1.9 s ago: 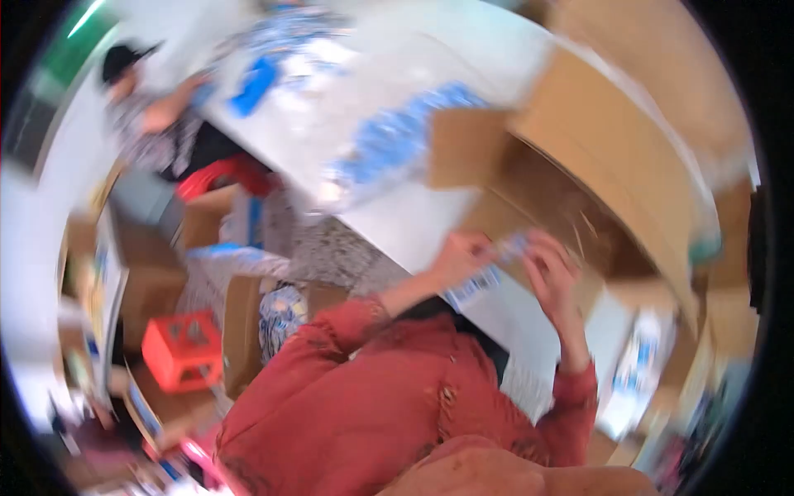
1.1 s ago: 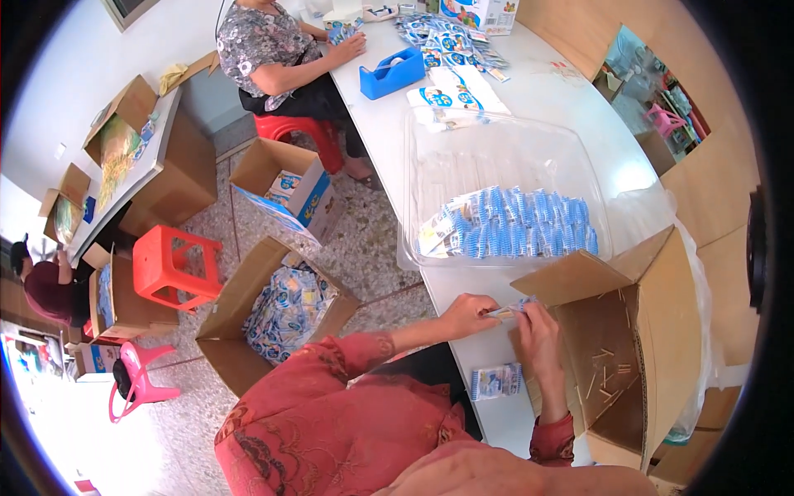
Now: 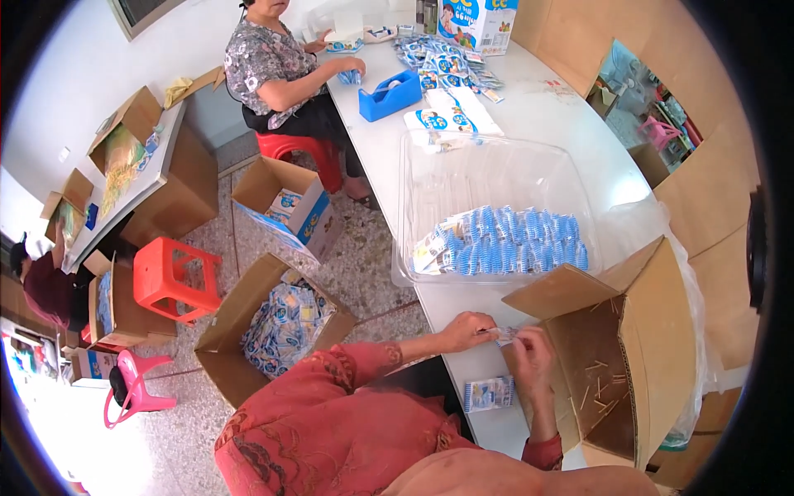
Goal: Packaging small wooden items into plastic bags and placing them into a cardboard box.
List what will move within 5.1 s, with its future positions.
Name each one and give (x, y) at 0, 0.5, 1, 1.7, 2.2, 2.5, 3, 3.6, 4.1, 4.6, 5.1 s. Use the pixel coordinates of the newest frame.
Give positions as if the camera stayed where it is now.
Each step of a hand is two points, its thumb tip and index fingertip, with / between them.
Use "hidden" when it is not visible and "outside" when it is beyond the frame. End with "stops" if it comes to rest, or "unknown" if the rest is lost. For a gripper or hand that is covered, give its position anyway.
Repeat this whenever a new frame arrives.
small blue and clear plastic bag: (502, 335) (496, 326) (482, 319) (479, 317) (480, 321) stops
left hand: (492, 337)/(490, 332) (483, 332)/(475, 328) (465, 328)/(472, 321) stops
right hand: (517, 342)/(518, 336) (593, 424)/(597, 420) (581, 419)/(585, 415) (570, 455)/(570, 451) (569, 454)/(563, 451) (568, 455)/(562, 452) (565, 453)/(559, 451) stops

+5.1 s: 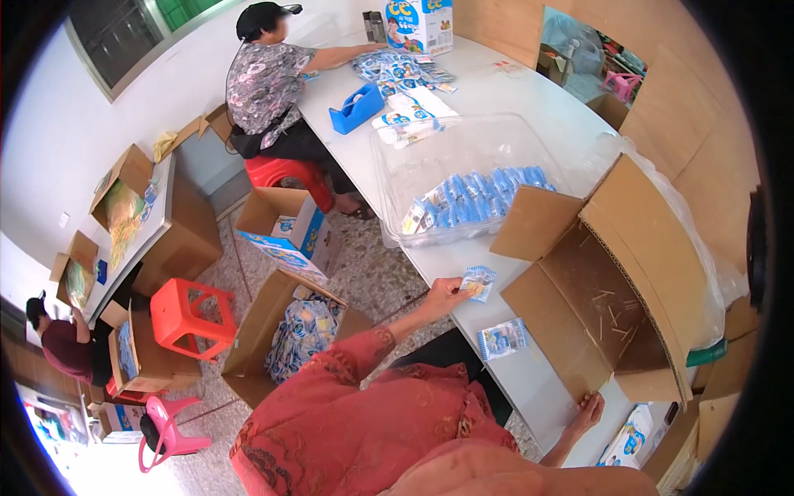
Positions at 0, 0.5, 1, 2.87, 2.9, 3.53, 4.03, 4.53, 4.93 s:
small blue and clear plastic bag: (476, 284) (481, 280) (499, 283) (499, 285) stops
left hand: (469, 292)/(472, 288) (475, 289)/(479, 286) (489, 290)/(489, 288) (488, 292)/(482, 293) (489, 292)/(481, 293) (489, 293)/(481, 294) (490, 297)/(484, 295) stops
right hand: (596, 393)/(592, 391) (620, 423)/(622, 415) (595, 402)/(591, 401) (590, 399)/(586, 397) stops

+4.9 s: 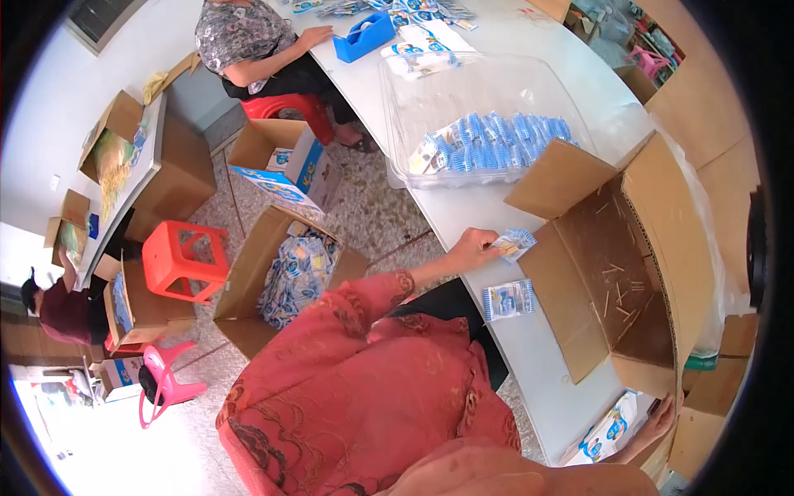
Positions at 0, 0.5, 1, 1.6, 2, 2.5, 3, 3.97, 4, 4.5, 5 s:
small blue and clear plastic bag: (512, 244) (511, 245) (511, 245) (508, 245) (508, 243) (509, 242) (508, 243) (510, 243) (510, 244) (510, 247) (488, 237)
left hand: (498, 253)/(494, 250) (497, 252)/(493, 248) (497, 252)/(491, 248) (498, 251)/(492, 248) (495, 253)/(493, 250) (497, 248)/(490, 245) (498, 249)/(488, 247) (497, 249)/(489, 246) (497, 249)/(489, 246) (496, 253)/(497, 249) (482, 243)/(487, 237)
right hand: (669, 398)/(674, 388) (664, 393)/(676, 385) (656, 391)/(675, 384) (656, 390)/(676, 385) (652, 394)/(670, 387) (589, 403)/(595, 402) (583, 394)/(589, 393) (582, 396)/(586, 393) (582, 396)/(585, 394) (580, 403)/(585, 399) (609, 344)/(616, 337)

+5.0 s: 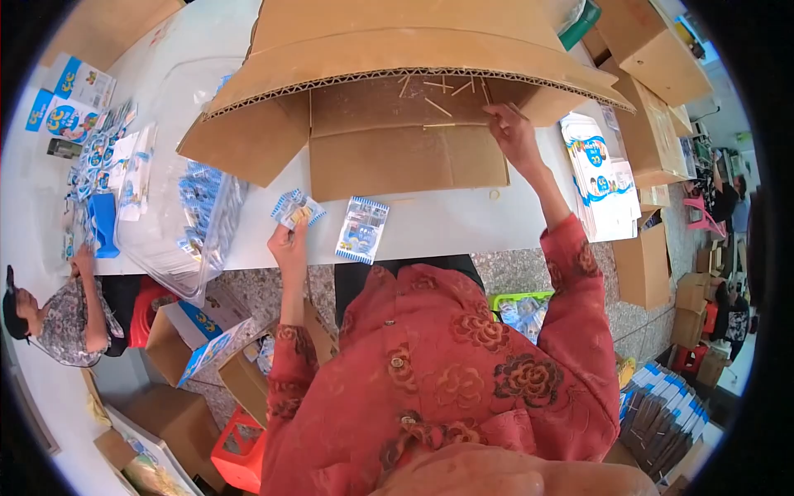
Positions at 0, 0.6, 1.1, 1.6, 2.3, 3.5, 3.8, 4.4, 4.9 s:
small blue and clear plastic bag: (298, 210) (298, 220) (304, 212) (314, 215) (343, 209) stops
bunch of small wooden sticks: hidden hidden hidden (422, 89) (365, 181) (371, 174) (374, 173) (365, 174) (366, 176)
left hand: (300, 220)/(298, 210) (300, 228)/(298, 219) (308, 223)/(305, 214) (316, 221)/(313, 218) (347, 215)/(343, 211) (347, 209)/(343, 203) (346, 209)/(341, 204) (342, 214)/(344, 204) (341, 215)/(344, 204)
right hand: (486, 120)/(485, 108) (474, 88)/(473, 76) (456, 70)/(456, 66) (422, 90)/(417, 84) (365, 188)/(364, 184) (371, 187)/(369, 177) (373, 183)/(371, 173) (364, 182)/(359, 176) (363, 183)/(361, 178)

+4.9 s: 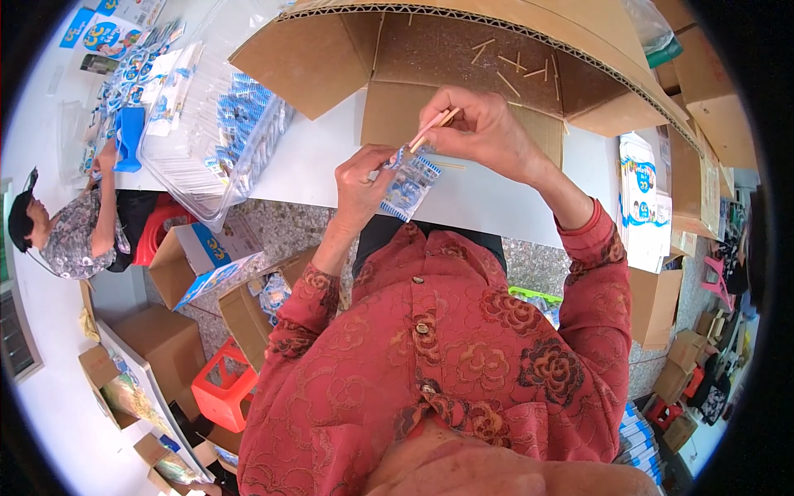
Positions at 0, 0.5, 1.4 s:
right hand: (428, 137)/(427, 131) (431, 153)/(429, 146) (428, 166)/(423, 162)

